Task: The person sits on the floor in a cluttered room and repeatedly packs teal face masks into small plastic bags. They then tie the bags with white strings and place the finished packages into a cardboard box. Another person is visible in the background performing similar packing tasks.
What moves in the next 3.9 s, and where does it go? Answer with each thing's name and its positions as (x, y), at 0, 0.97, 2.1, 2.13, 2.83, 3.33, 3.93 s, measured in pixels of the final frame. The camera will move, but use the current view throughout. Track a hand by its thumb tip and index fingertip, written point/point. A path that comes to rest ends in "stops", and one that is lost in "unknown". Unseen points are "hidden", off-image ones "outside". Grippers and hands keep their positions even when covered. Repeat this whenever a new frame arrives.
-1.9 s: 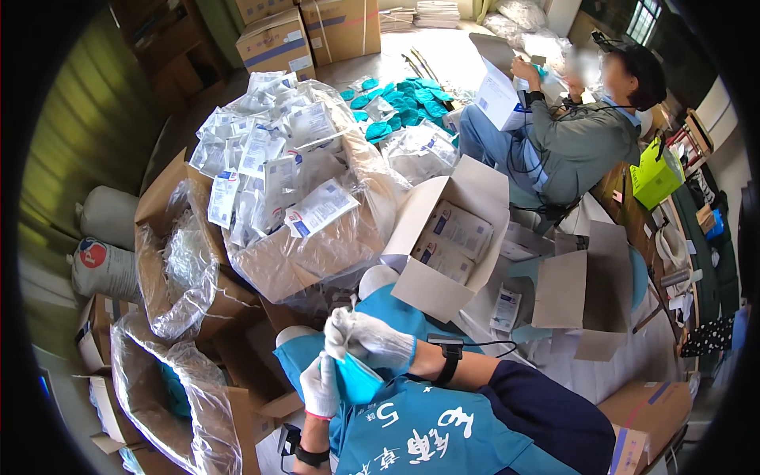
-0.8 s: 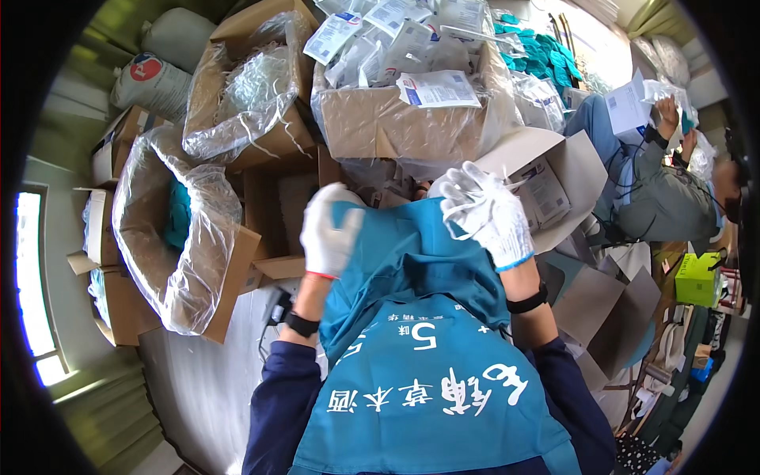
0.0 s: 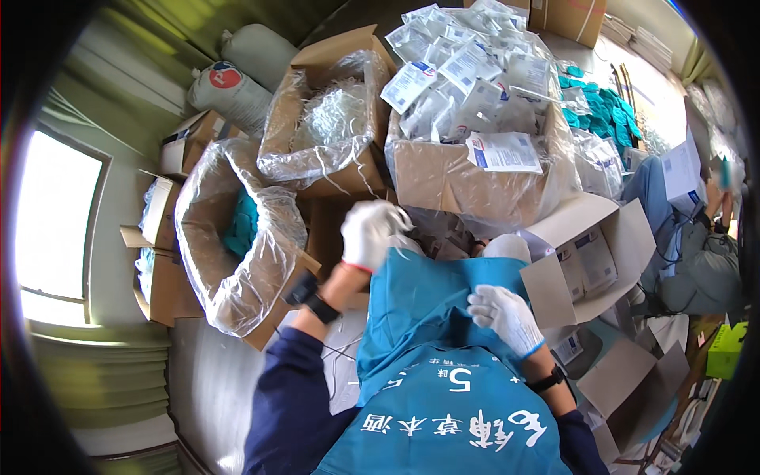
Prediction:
teal face mask: hidden hidden (381, 245) (381, 245) (381, 245) (389, 241) (368, 232)
printed plastic mask bag: (594, 259) (582, 259) (496, 327) stops
left hand: (386, 214)/(391, 211) (394, 241)/(384, 229) (361, 279)/(366, 282) (361, 280)/(365, 282) (386, 260)/(379, 266) (399, 250)/(392, 245) (370, 247)/(370, 251)
right hand: (495, 289)/(481, 290) (584, 251)/(586, 245) (500, 290)/(502, 295) stops

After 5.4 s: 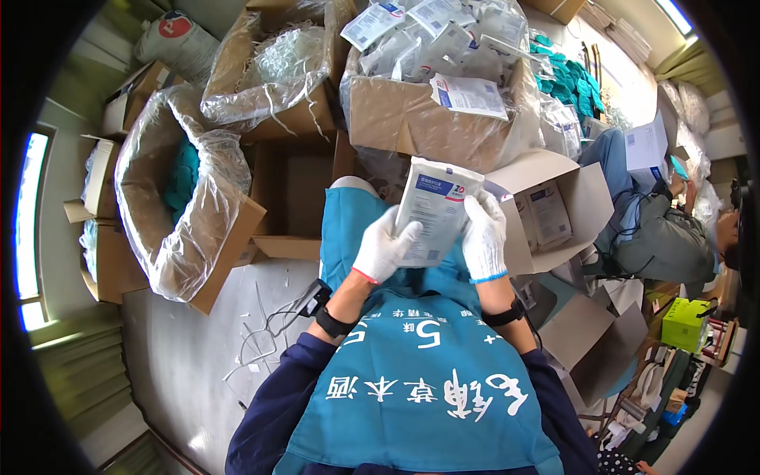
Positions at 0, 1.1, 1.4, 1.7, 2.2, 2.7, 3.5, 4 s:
printed plastic mask bag: (435, 211) (404, 277) (404, 266) (404, 248) (362, 222) (394, 223) (468, 103) (454, 81)
teal face mask: hidden hidden hidden hidden (369, 212) (389, 225) (342, 214) (355, 209)
left hand: (419, 225)/(416, 211) (412, 253)/(408, 252) (406, 243)/(402, 244) (407, 252)/(405, 252) (323, 206)/(330, 208) (380, 210)/(380, 193) (324, 216)/(322, 211) (340, 210)/(339, 205)
right hand: (469, 199)/(466, 188) (424, 245)/(431, 242) (414, 229)/(422, 229) (395, 209)/(405, 205) (431, 206)/(408, 201) (419, 230)/(417, 221) (495, 103)/(492, 97) (479, 92)/(477, 85)

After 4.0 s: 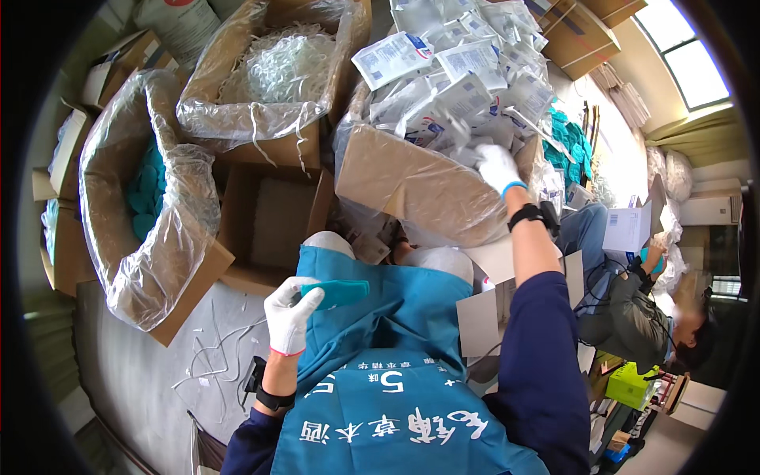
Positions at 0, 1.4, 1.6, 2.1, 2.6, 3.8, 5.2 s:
teal face mask: (336, 293) (364, 283) (326, 271) (296, 266) (240, 266) (272, 320) (299, 298)
white elastic mask straps: hidden (366, 313) (360, 329) (346, 325) (333, 310) (302, 319) hidden
left hand: (320, 292)/(319, 285) (387, 312)/(387, 314) (351, 284)/(366, 289) (309, 266)/(331, 267) (265, 257)/(275, 260) (358, 321)/(349, 319) (267, 269)/(275, 285)
right hand: (481, 158)/(480, 149) (395, 290)/(378, 286) (388, 306)/(364, 295) (364, 331)/(348, 324) (378, 329)/(371, 330) (354, 326)/(350, 318) (345, 213)/(316, 227)

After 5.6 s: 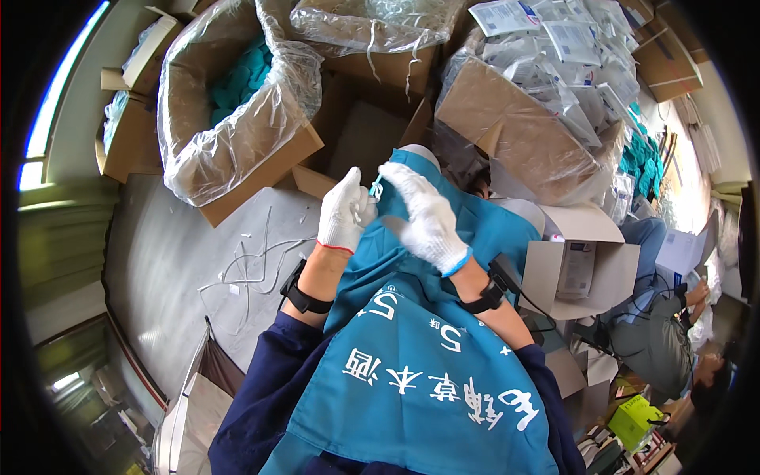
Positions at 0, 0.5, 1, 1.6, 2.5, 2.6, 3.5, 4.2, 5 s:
teal face mask: (380, 208) (393, 248) (419, 239) (383, 230) (458, 205) (465, 219) (435, 241) (349, 194) hidden
white elastic mask straps: (376, 188) (388, 189) (433, 227) (401, 224) (487, 223) (498, 226) (480, 204) (484, 269) (475, 233)
left hand: (351, 168)/(345, 203) (336, 161)/(357, 159) (398, 210)/(401, 197) (387, 175)/(375, 193) (436, 218)/(438, 228) (393, 193)/(399, 196) (439, 204)/(425, 219) (330, 168)/(330, 177) (248, 118)/(233, 121)
right hand: (390, 208)/(386, 173) (421, 201)/(412, 211) (455, 193)/(448, 196) (426, 237)/(419, 252) (483, 220)/(483, 217) (494, 222)/(492, 218) (474, 208)/(468, 211) (500, 265)/(492, 267) (517, 222)/(504, 223)

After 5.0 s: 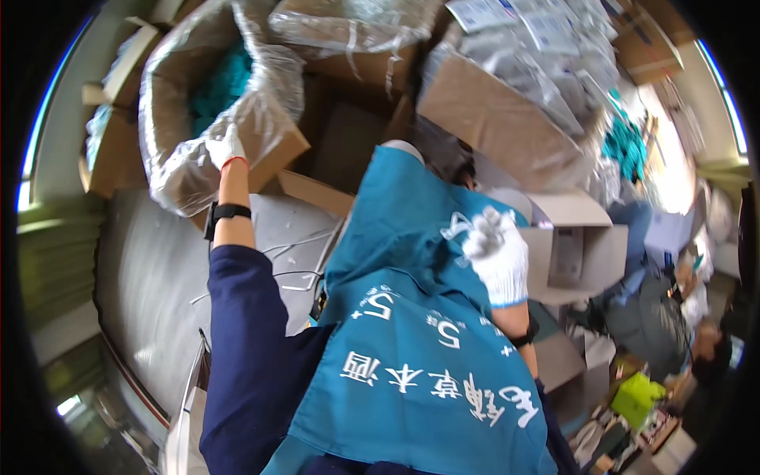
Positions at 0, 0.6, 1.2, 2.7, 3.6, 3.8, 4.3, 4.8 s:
white elastic mask straps: (465, 226) (479, 210) (410, 185) hidden hidden hidden hidden hidden
printed plastic mask bag: hidden (569, 254) (569, 254) (554, 253) (584, 271) (537, 252) (474, 256) (475, 278)
left hand: (233, 123)/(217, 127) (461, 224)/(460, 182) (380, 157)/(389, 160) (391, 160)/(391, 161) (451, 198)/(459, 184) (492, 254)/(516, 205) (472, 246)/(488, 225) (479, 256)/(483, 244)
right hand: (506, 213)/(494, 214) (476, 200)/(462, 184) (483, 225)/(474, 217) (551, 248)/(571, 243) (605, 279)/(603, 267) (558, 253)/(551, 240) (532, 237)/(536, 224) (518, 257)/(514, 251)

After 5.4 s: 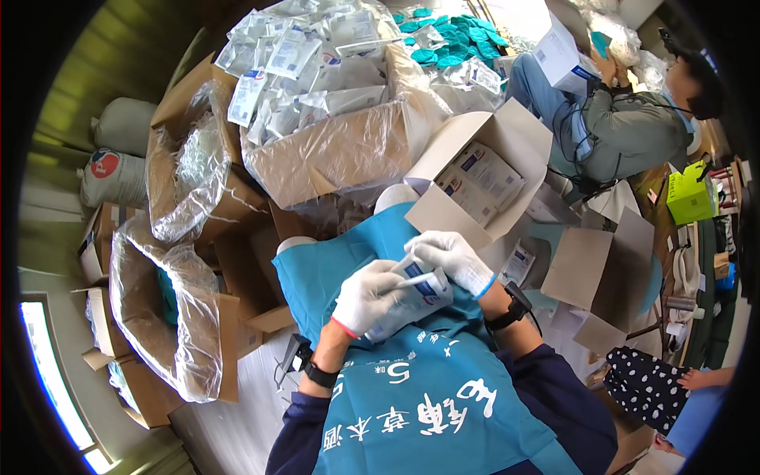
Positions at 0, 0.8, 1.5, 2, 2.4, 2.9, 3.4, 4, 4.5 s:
printed plastic mask bag: (410, 299) (381, 283) (384, 294) (350, 281) (316, 271) (337, 267) (326, 266) (390, 79) (338, 105)
printed plastic mask bag: (416, 271) (488, 162) (484, 182) (484, 182) (484, 182) (484, 182) (484, 182) (484, 182) hidden
teal face mask: hidden hidden hidden (349, 270) (312, 272) (337, 262) (315, 269) (243, 304) (282, 260)
left hand: (399, 295)/(404, 284) (367, 270)/(364, 253) (373, 257)/(371, 257) (342, 288)/(353, 284) (281, 283)/(282, 283) (314, 269)/(315, 271) (298, 280)/(293, 272) (233, 315)/(226, 310) (268, 274)/(268, 268)
right hand: (419, 250)/(410, 250) (491, 207)/(475, 211) (374, 241)/(381, 239) (332, 250)/(338, 250) (371, 217)/(333, 237) (367, 263)/(362, 258) (363, 251)/(351, 249) (421, 78)/(429, 83) (356, 105)/(366, 96)

